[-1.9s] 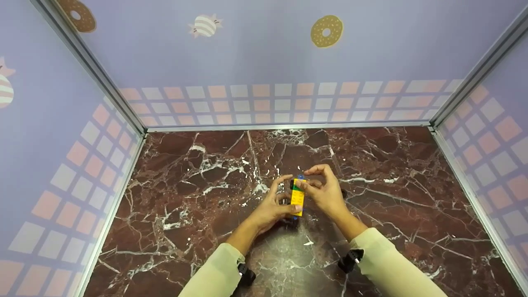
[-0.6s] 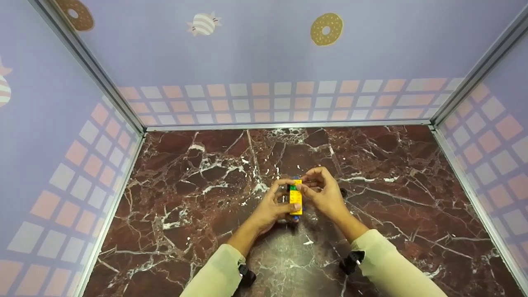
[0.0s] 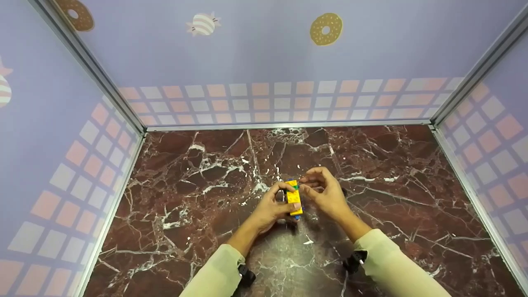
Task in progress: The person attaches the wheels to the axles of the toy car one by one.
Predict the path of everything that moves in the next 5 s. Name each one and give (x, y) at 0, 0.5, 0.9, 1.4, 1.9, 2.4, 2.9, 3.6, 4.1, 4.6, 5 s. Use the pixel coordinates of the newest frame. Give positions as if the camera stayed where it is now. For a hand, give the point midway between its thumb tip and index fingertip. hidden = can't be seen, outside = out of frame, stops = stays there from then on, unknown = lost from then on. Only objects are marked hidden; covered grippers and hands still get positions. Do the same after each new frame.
small black toy wheel: hidden hidden (331, 190) (330, 190) (328, 191) (328, 189) (327, 187) (320, 184) (313, 182) (307, 184) (304, 184)
right hand: (301, 178) (316, 179) (323, 186) (325, 189) (322, 189) (323, 186) (321, 184) (315, 181) (309, 179) (303, 182) (301, 182)

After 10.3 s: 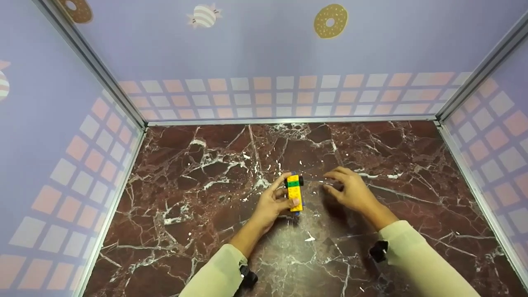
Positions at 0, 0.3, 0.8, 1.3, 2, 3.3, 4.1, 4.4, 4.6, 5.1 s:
small black toy wheel: hidden (348, 188) (345, 189) (344, 188) (338, 186) (322, 192) (317, 201) (313, 202) stops
right hand: (321, 178) (332, 181) (338, 185) (338, 185) (332, 182) (316, 189) (311, 199) (309, 199) stops

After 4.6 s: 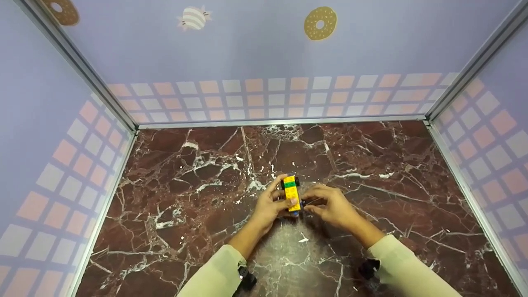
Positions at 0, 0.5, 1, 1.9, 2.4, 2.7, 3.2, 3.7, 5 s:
right hand: (300, 200) (299, 200) (298, 199) (297, 198) (297, 197) (298, 196) (296, 195) (288, 194) (290, 193)

